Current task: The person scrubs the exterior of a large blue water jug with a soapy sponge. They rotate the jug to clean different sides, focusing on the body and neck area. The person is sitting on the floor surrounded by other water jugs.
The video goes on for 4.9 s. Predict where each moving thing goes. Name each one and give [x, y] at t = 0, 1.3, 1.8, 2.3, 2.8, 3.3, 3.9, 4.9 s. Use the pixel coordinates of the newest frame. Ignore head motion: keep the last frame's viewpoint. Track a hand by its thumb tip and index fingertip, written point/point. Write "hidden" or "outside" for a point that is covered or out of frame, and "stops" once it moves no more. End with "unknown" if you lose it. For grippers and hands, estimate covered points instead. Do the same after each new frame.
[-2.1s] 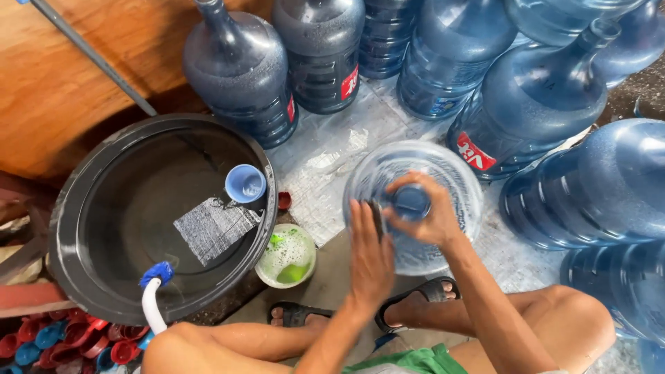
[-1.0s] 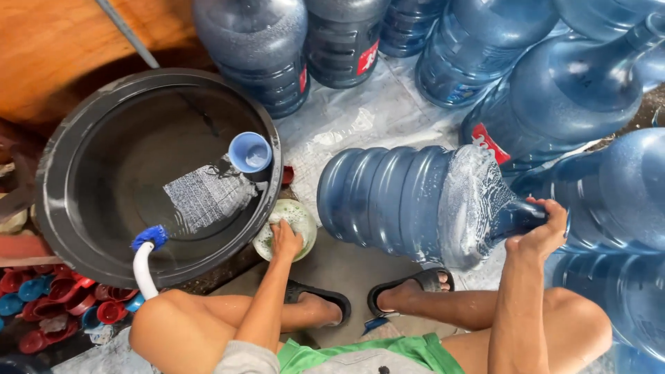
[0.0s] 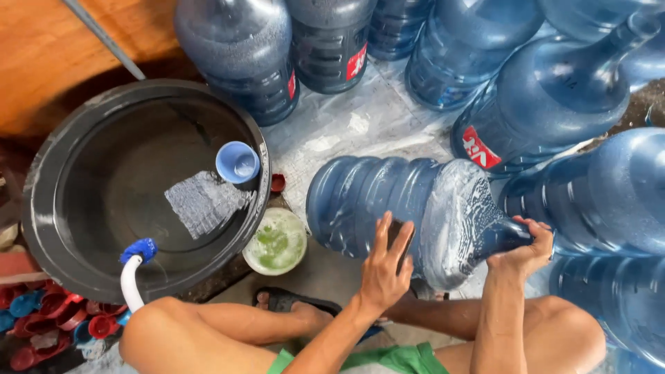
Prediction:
large blue soapy water jug: [421, 216] [407, 212] [418, 227] [423, 238] [425, 202] [418, 226] [426, 221] [428, 207]
small dark scrub brush: [396, 239] [364, 182] [377, 232] [391, 228] [386, 244] [382, 244] [361, 206] [368, 248]
left hand: [405, 257]/[409, 225] [373, 194]/[358, 160] [388, 243]/[373, 208] [399, 236]/[394, 198] [395, 251]/[385, 219] [390, 240]/[378, 204] [370, 213]/[352, 187] [384, 253]/[361, 234]
right hand: [534, 227]/[533, 230] [496, 207]/[510, 210] [520, 209]/[540, 214] [539, 231]/[543, 228] [528, 182]/[544, 186] [518, 206]/[528, 198] [531, 219]/[541, 211] [528, 198]/[537, 196]

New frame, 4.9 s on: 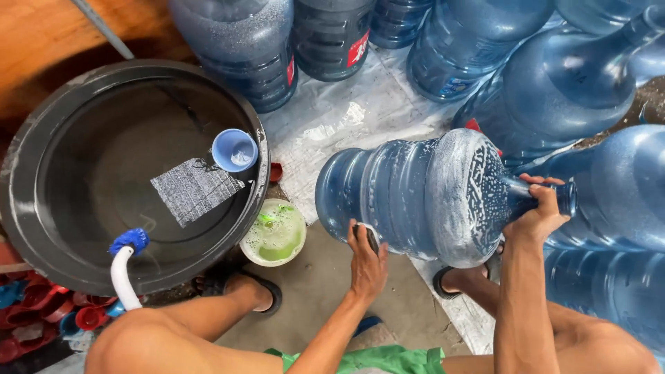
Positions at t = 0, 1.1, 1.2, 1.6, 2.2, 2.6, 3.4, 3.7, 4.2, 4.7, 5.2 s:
large blue soapy water jug: [431, 197] [431, 227] [437, 231] [435, 220] [432, 221] [427, 225] [422, 227] [423, 226] [428, 221] [421, 230] [418, 231]
small dark scrub brush: [369, 239] [364, 233] [377, 247] [380, 238] [364, 211] [362, 205] [373, 190] [358, 194] [381, 224] [364, 202] [372, 180]
left hand: [385, 244]/[362, 224] [373, 244]/[358, 210] [388, 263]/[377, 227] [394, 247]/[380, 212] [372, 241]/[347, 186] [383, 218]/[346, 172] [393, 199]/[376, 168] [374, 195]/[353, 173] [407, 244]/[383, 202] [390, 214]/[352, 179] [395, 192]/[374, 160]
right hand: [535, 189]/[544, 187] [558, 226]/[562, 208] [568, 218]/[563, 227] [557, 240]/[564, 235] [553, 241]/[560, 233] [547, 241]/[552, 232] [541, 246]/[547, 232] [539, 243]/[547, 232] [546, 224]/[561, 228] [538, 240]/[547, 237] [532, 240]/[543, 234]

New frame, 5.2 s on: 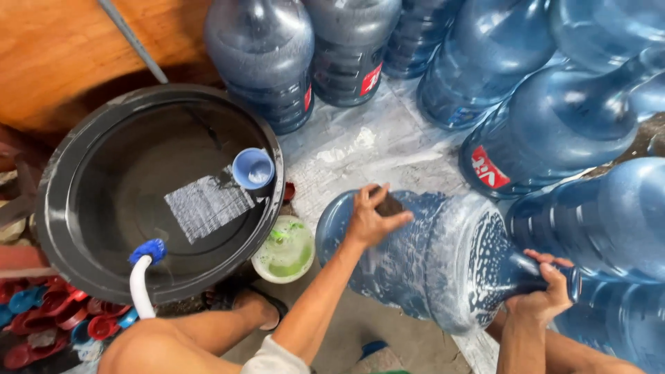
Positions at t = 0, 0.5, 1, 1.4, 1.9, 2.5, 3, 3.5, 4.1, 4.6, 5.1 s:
large blue soapy water jug: [430, 256] [433, 257] [434, 243] [432, 243] [433, 237] [433, 237] [430, 239] [430, 243] [430, 238] [427, 228] [426, 237]
small dark scrub brush: [387, 204] [393, 190] [378, 285] [398, 221] [378, 226] [407, 246] [403, 233] [411, 199] [398, 189] [377, 204] [374, 204]
left hand: [408, 216]/[389, 185] [409, 189]/[398, 180] [400, 286]/[361, 262] [422, 227]/[383, 189] [399, 233]/[359, 196] [421, 279]/[419, 205] [416, 231]/[408, 192] [428, 191]/[438, 170] [405, 191]/[395, 168] [384, 206]/[377, 186] [379, 206]/[368, 185]
right hand: [545, 269]/[555, 264] [550, 270]/[559, 269] [544, 241]/[554, 244] [548, 242]/[557, 246] [541, 240]/[555, 247] [543, 239]/[554, 245] [534, 238]/[545, 240] [534, 241]/[544, 243] [539, 236]/[536, 240] [532, 217]/[542, 226] [535, 241]/[546, 233]

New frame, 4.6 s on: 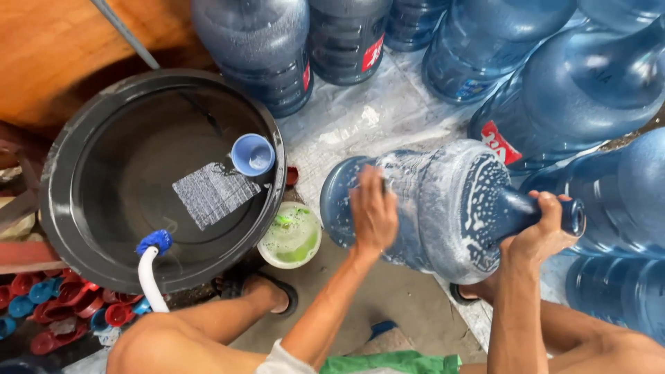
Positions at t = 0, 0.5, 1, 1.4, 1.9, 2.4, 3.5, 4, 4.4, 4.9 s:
large blue soapy water jug: [434, 210] [434, 218] [439, 230] [442, 225] [444, 218] [450, 225] [450, 211] [447, 210] [451, 227] [450, 250]
small dark scrub brush: [382, 187] [378, 187] [414, 178] [394, 178] [382, 225] [390, 238] [381, 225] [386, 188] [399, 253] [386, 198]
left hand: [389, 189]/[381, 168] [384, 189]/[372, 167] [427, 179]/[416, 158] [413, 177]/[399, 153] [392, 229]/[379, 199] [403, 241]/[384, 208] [392, 227]/[376, 199] [396, 194]/[381, 161] [408, 253]/[395, 223] [395, 205]/[388, 175]
right hand: [547, 196]/[557, 204] [549, 221]/[561, 212] [563, 240]/[568, 236] [566, 230]/[572, 226] [571, 211]/[573, 207] [586, 222]/[574, 219] [567, 245]/[568, 224] [562, 206]/[581, 200] [580, 214]/[596, 229] [573, 223]/[583, 234]

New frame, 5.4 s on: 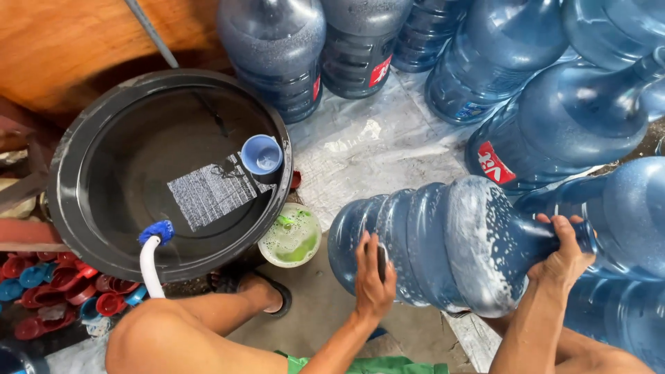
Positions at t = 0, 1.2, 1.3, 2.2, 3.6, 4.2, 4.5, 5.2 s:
large blue soapy water jug: [442, 247] [452, 234] [450, 236] [439, 237] [437, 239] [438, 237] [431, 239] [437, 222]
small dark scrub brush: [379, 262] [374, 261] [365, 234] [357, 221] [379, 223] [417, 254] [417, 178] [418, 257]
left hand: [389, 263]/[374, 236] [385, 262]/[372, 240] [375, 232]/[359, 209] [366, 223]/[352, 196] [388, 230]/[375, 199] [431, 258]/[419, 221] [428, 178]/[422, 154] [431, 264]/[421, 236]
right hand: [558, 216]/[570, 220] [581, 221]/[577, 226] [574, 222]/[573, 224] [572, 238]/[580, 229] [567, 235]/[569, 234] [561, 243]/[566, 244] [549, 239]/[555, 238] [561, 230]/[555, 235]

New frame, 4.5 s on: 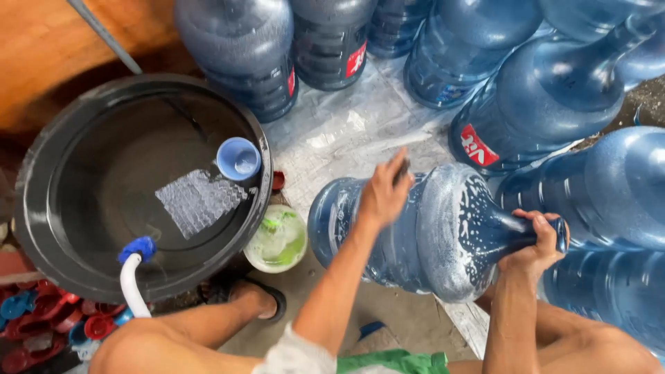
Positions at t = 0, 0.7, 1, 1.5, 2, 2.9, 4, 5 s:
large blue soapy water jug: [420, 231] [425, 213] [415, 227] [427, 230] [444, 233] [415, 231] [411, 221] [418, 223]
small dark scrub brush: [400, 171] [407, 252] [392, 166] [385, 248] [330, 232] [340, 245] [339, 249] [348, 227]
left hand: [411, 171]/[403, 146] [421, 258]/[409, 231] [403, 170]/[394, 146] [397, 252]/[387, 224] [334, 221]/[328, 207] [355, 250]/[336, 221] [352, 251]/[331, 222] [356, 234]/[345, 200]
right hand: [537, 222]/[542, 220] [547, 212]/[542, 217] [526, 222]/[529, 227] [553, 227]/[558, 225] [567, 231]/[566, 243] [371, 224]/[367, 208] [367, 220]/[359, 209] [374, 227]/[370, 207]

